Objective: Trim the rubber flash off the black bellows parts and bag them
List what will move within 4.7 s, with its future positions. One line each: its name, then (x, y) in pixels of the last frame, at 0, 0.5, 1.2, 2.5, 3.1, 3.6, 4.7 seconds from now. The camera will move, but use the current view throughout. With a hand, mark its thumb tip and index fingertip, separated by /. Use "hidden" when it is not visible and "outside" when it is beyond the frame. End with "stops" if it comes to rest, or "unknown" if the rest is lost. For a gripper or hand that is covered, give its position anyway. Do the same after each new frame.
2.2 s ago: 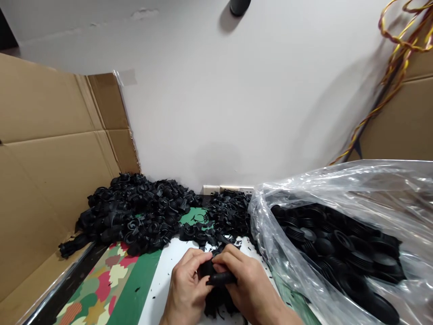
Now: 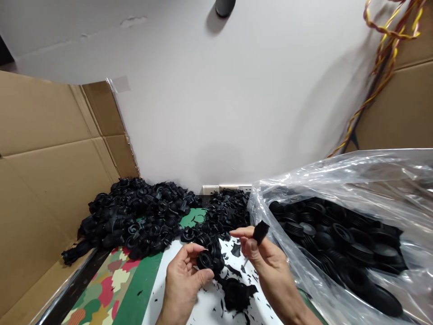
black rubber bellows part: (206, 262) (208, 262) (209, 264) (180, 248) (202, 259) (186, 247) (194, 254)
black-handled tweezers: (256, 240) (243, 250) (242, 249) (253, 240) (216, 258) (246, 239) (241, 244)
ragged black rubber flash piece: (237, 294) (237, 294) (237, 294) (237, 294) (240, 282) (242, 274) hidden
left hand: (212, 271)/(203, 250) (215, 276)/(205, 253) (217, 279)/(208, 254) (182, 247)/(172, 237) (212, 268)/(201, 257) (184, 240)/(190, 246) (186, 241)/(197, 254)
right hand: (248, 237)/(233, 235) (223, 259)/(225, 252) (222, 253)/(223, 256) (240, 241)/(242, 243) (216, 264)/(210, 268) (252, 243)/(239, 236) (231, 243)/(222, 250)

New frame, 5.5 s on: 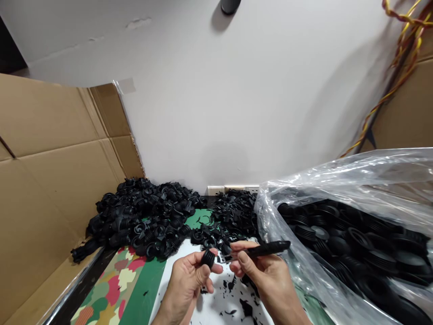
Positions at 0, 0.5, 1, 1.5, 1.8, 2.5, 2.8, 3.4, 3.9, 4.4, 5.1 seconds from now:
black rubber bellows part: (208, 259) (213, 266) (215, 269) (212, 271) (213, 273) (214, 272) (214, 272) (214, 271) (219, 272) (220, 270) (226, 271)
black-handled tweezers: (261, 250) (256, 262) (254, 271) (266, 243) (257, 247) (249, 254) (242, 268) (231, 272) (233, 258) (234, 257) (239, 257)
left hand: (214, 262)/(216, 259) (222, 275)/(221, 273) (225, 281)/(218, 282) (213, 279)/(213, 261) (214, 283)/(215, 263) (215, 285)/(215, 262) (216, 286)/(215, 262) (212, 280)/(216, 264) (223, 282)/(218, 264) (215, 265)/(215, 268) (214, 269)/(221, 274)
right hand: (237, 250)/(232, 247) (228, 264)/(228, 262) (230, 269)/(227, 271) (249, 242)/(245, 246) (244, 248)/(239, 250) (236, 256)/(234, 257) (230, 267)/(226, 278) (222, 275)/(217, 279) (220, 264)/(220, 280) (220, 260)/(228, 277) (226, 260)/(234, 274)

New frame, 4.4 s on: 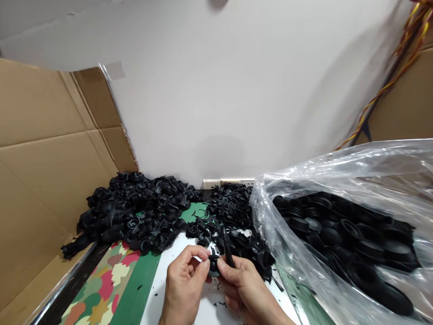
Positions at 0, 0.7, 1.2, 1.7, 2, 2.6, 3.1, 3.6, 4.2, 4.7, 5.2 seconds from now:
black rubber bellows part: (213, 265) (219, 265) (216, 266) (214, 267) (216, 267) (213, 268) (216, 265) (216, 262) (215, 256) (211, 259) (207, 257)
left hand: (208, 259)/(208, 262) (207, 263)/(215, 268) (204, 263)/(214, 274) (202, 264)/(209, 280) (206, 264)/(210, 279) (204, 268)/(213, 281) (208, 259)/(206, 273) (196, 253)/(192, 265) (204, 264)/(205, 239) (216, 270)/(213, 246) (212, 269)/(209, 247)
right hand: (214, 254)/(222, 271) (219, 254)/(227, 267) (215, 258)/(220, 270) (214, 260)/(220, 274) (218, 256)/(225, 271) (211, 264)/(218, 277) (216, 253)/(224, 270) (217, 252)/(227, 268) (221, 250)/(220, 266) (223, 248)/(221, 268) (223, 244)/(219, 258)

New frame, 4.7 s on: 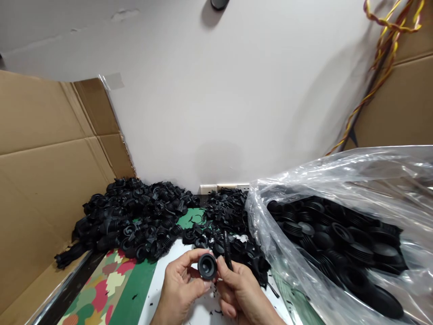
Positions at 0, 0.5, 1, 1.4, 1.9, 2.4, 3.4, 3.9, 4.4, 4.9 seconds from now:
black rubber bellows part: (207, 266) (203, 264) (200, 263) (207, 270) (209, 271) (209, 272) (202, 274) (203, 276) stops
black-handled tweezers: (227, 253) (230, 252) (232, 254) (226, 259) (232, 258) (231, 260) (250, 247) (242, 262) (235, 291) (237, 255)
left hand: (212, 277)/(209, 253) (208, 276)/(205, 253) (204, 275)/(202, 252) (206, 281)/(209, 256) (212, 276)/(208, 263) (216, 281)/(215, 261) (205, 274)/(209, 272) (205, 277)/(211, 275) (212, 283)/(214, 283) (210, 280)/(213, 275)
right hand: (219, 254)/(217, 275) (219, 251)/(215, 265) (218, 257)/(216, 265) (212, 264)/(213, 272) (218, 262)/(219, 276) (216, 262)/(216, 275) (235, 248)/(225, 243) (222, 267)/(217, 266) (224, 269)/(216, 274) (221, 252)/(227, 271)

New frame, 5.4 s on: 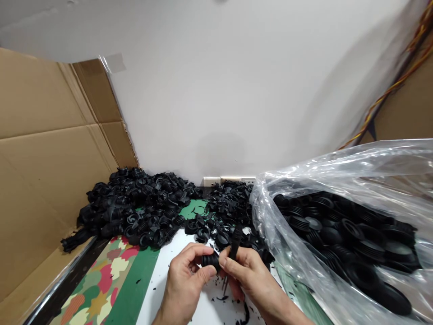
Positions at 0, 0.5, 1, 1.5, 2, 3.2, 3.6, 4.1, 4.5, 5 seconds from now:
black rubber bellows part: (211, 261) (210, 260) (210, 258) (208, 257) (204, 260) (202, 264) (203, 264) (208, 264) (206, 261) (203, 264)
black-handled tweezers: (233, 254) (233, 252) (234, 251) (233, 251) (255, 254) (242, 280) (243, 271) (264, 240) (257, 246) (220, 255)
left hand: (213, 267)/(214, 254) (214, 269)/(210, 250) (210, 267)/(207, 250) (209, 265)/(205, 249) (207, 266)/(204, 259) (212, 263)/(203, 269) (209, 265)/(204, 269) (210, 269)/(207, 265) (209, 266)/(204, 258) (202, 268)/(208, 265)
right hand: (216, 252)/(222, 271) (217, 252)/(222, 268) (217, 251)/(222, 266) (215, 254)/(220, 269) (231, 250)/(222, 242) (215, 276)/(210, 272) (217, 272)/(213, 267) (243, 235)/(240, 235) (239, 246)/(235, 253) (216, 258)/(215, 267)

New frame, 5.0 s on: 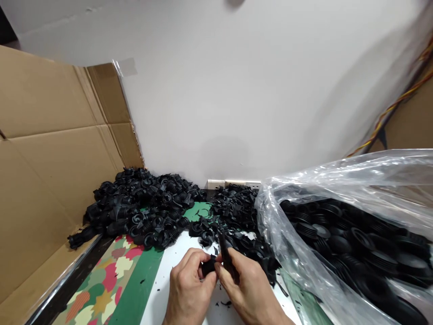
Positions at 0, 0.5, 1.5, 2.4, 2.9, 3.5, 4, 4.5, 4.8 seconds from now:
black-handled tweezers: (226, 257) (242, 250) (229, 257) (238, 252) (234, 253) (260, 246) (257, 257) (252, 254) (252, 260)
left hand: (207, 270)/(214, 267) (212, 263)/(206, 255) (204, 243)/(207, 262) (212, 262)/(209, 252) (210, 264)/(211, 262) (211, 266)/(211, 263) (214, 268)/(217, 270) stops
right hand: (222, 261)/(221, 270) (236, 251)/(232, 256) (217, 263)/(217, 269) (218, 258)/(224, 267) (220, 256)/(221, 265) (242, 240)/(239, 254) (226, 259)/(228, 257) (226, 255)/(227, 260) (223, 262)/(225, 268)

